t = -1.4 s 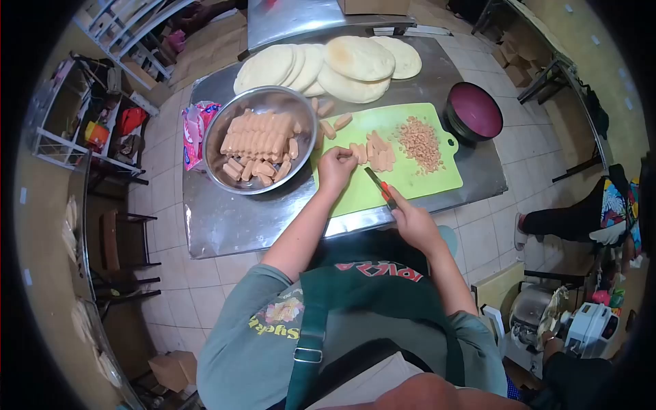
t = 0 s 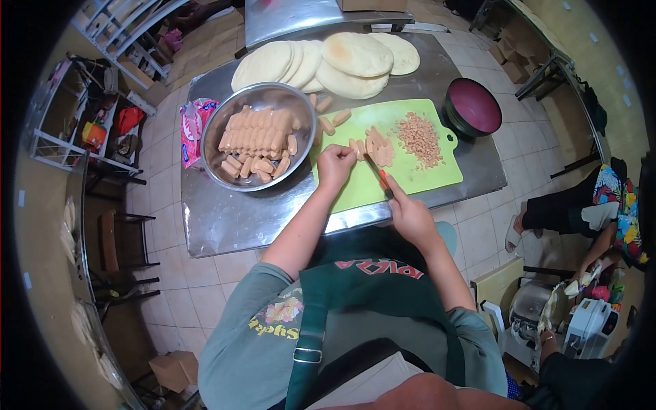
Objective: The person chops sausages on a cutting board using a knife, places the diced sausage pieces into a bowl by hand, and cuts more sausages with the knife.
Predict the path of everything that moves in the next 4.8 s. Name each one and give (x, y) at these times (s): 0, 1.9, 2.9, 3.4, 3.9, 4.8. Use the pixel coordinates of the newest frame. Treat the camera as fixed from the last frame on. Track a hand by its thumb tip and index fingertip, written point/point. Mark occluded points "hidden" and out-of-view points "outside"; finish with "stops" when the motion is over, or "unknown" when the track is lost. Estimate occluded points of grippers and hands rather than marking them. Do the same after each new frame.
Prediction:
red utility knife: (379, 175) hidden (377, 173) (377, 171) stops
small sausage: (341, 117) hidden (360, 158) stops
left hand: (353, 155)/(349, 153) (348, 115)/(342, 107) (355, 167)/(360, 159) (367, 166)/(364, 160) stops

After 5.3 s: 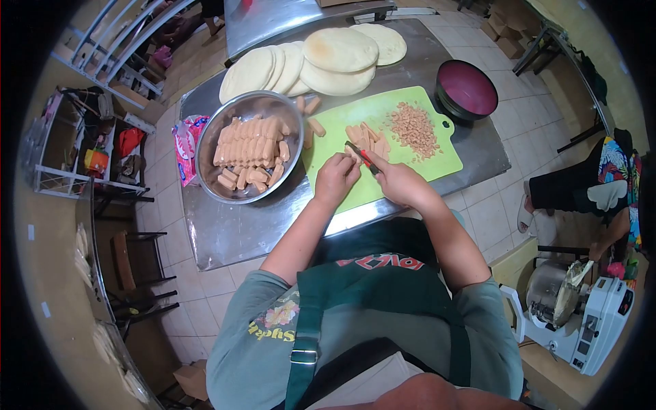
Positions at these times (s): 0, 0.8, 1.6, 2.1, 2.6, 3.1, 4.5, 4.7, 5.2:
red utility knife: (365, 159) (372, 174) (373, 179) (382, 191) (380, 182) (364, 166) (352, 157) (354, 163) (360, 178)
left hand: (357, 167)/(354, 163) (362, 171)/(358, 171) (362, 171)/(357, 171) (356, 170)/(354, 164) (351, 162)/(346, 155) (343, 159)/(338, 161) stops
right hand: (380, 178)/(368, 151) (387, 198)/(377, 167) (394, 207)/(380, 174) (396, 220)/(387, 190) (397, 210)/(392, 182) (373, 192)/(374, 165) (364, 174)/(355, 147) (370, 182)/(358, 153) (380, 207)/(368, 178)

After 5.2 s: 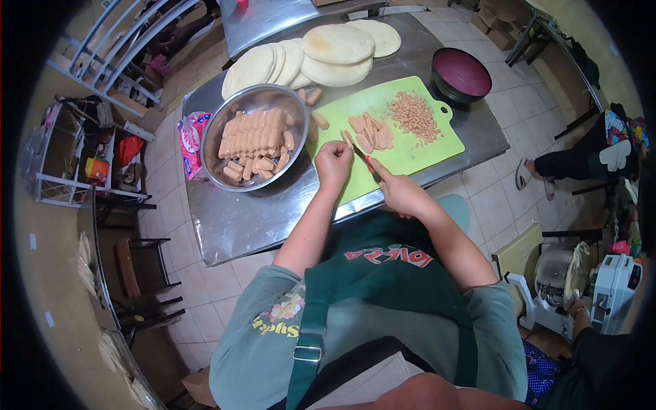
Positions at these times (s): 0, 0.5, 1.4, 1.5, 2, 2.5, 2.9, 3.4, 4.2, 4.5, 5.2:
red utility knife: (366, 160) (381, 174) (373, 154) (378, 151) (378, 153) (371, 150) (368, 146) (375, 158) (387, 166) (383, 150) (379, 167)
small sausage: (312, 129) (312, 129) (315, 125) (313, 121) (355, 143) stops
left hand: (349, 148)/(346, 148) (351, 147)/(345, 144) (323, 136)/(323, 122) (322, 133)/(322, 118) (359, 146)/(349, 140) (358, 147)/(346, 137) (359, 149)/(347, 139) stops
right hand: (387, 187)/(373, 160) (401, 193)/(389, 167) (390, 175)/(380, 149) (392, 173)/(384, 148) (392, 176)/(385, 149) (386, 175)/(381, 148) (384, 165)/(376, 141) (392, 180)/(381, 154) (400, 182)/(394, 159) (395, 174)/(393, 147) (395, 191)/(388, 164)

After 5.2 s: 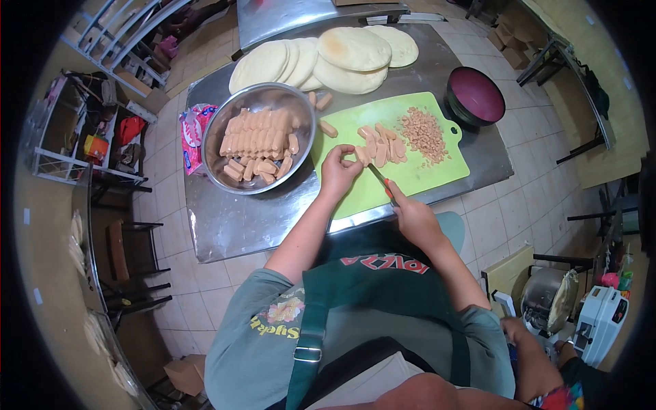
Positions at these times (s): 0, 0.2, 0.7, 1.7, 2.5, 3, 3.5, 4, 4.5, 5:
red utility knife: (383, 183) (388, 176) (374, 166) (374, 168) (379, 181) (384, 170) (374, 169) (369, 162) (373, 171) (378, 181)
right hand: (397, 209)/(392, 182) (399, 205)/(395, 176) (384, 194)/(381, 164) (391, 190)/(375, 157) (398, 213)/(386, 177) (395, 197)/(393, 163) (385, 198)/(383, 165) (384, 190)/(374, 156) (387, 196)/(376, 165) (392, 211)/(384, 178)

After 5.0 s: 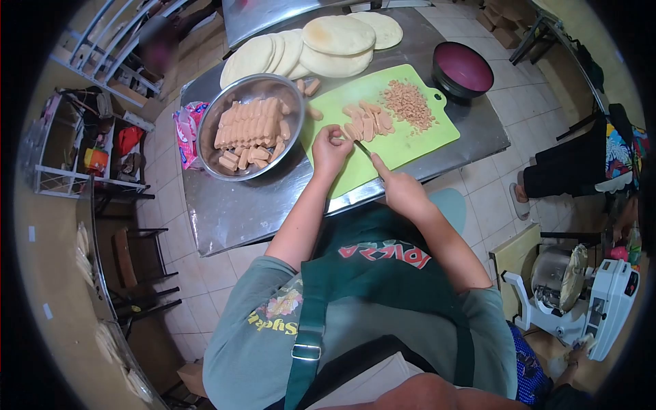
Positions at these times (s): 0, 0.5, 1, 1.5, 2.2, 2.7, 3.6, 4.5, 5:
red utility knife: (370, 157) (419, 128) (440, 99) (442, 99) (443, 99) (433, 101) (355, 130) (370, 138) (355, 130)
small sausage: (315, 112) (315, 112) (315, 112) (315, 112) (332, 121) (345, 128) stops
pile of sausage strips: (368, 120) (368, 120) (372, 117) (366, 97) (355, 93) stops
left hand: (350, 142)/(337, 128) (360, 138)/(341, 120) (392, 132)/(376, 103) (372, 108)/(365, 89) (331, 101)/(322, 87) (346, 128)/(340, 113) (346, 134)/(344, 132) stops
right hand: (387, 186)/(376, 153) (420, 156)/(421, 128) (429, 111)/(436, 98) (432, 111)/(439, 100) (432, 111)/(438, 100) (424, 116)/(433, 99) (365, 147)/(360, 122) (381, 159)/(373, 133) (365, 150)/(360, 123)

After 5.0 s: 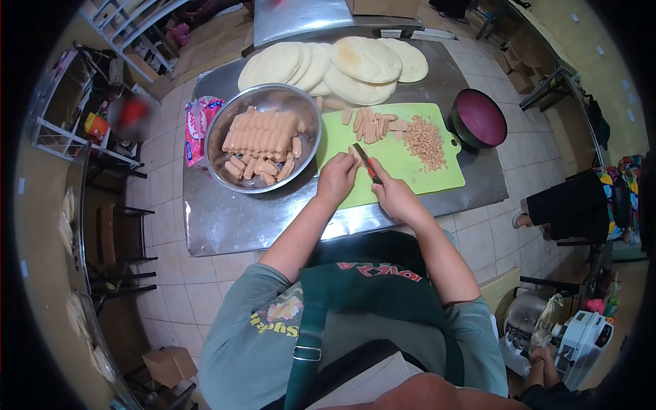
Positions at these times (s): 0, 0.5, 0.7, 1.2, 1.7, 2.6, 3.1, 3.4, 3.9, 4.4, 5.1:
red utility knife: (368, 164) (367, 165) (371, 176) (383, 184) (382, 169) (363, 174) (361, 168) (360, 167) (356, 161) (361, 181) (409, 173)
left hand: (357, 165)/(355, 162) (357, 166)/(355, 162) (357, 165)/(355, 162) (356, 166)/(355, 162) (359, 161)/(350, 146) (352, 157)/(343, 157) (346, 158)/(344, 158) (348, 159)/(345, 158) (351, 160)/(345, 161) (350, 163)/(345, 163) (361, 155)/(359, 150)
right hand: (374, 185)/(374, 157) (374, 181)/(370, 153) (378, 194)/(374, 166) (393, 207)/(387, 178) (384, 193)/(389, 163) (366, 197)/(370, 169) (363, 192)/(369, 161) (362, 191)/(366, 162) (361, 180)/(362, 155) (366, 201)/(366, 173) (405, 200)/(412, 165)

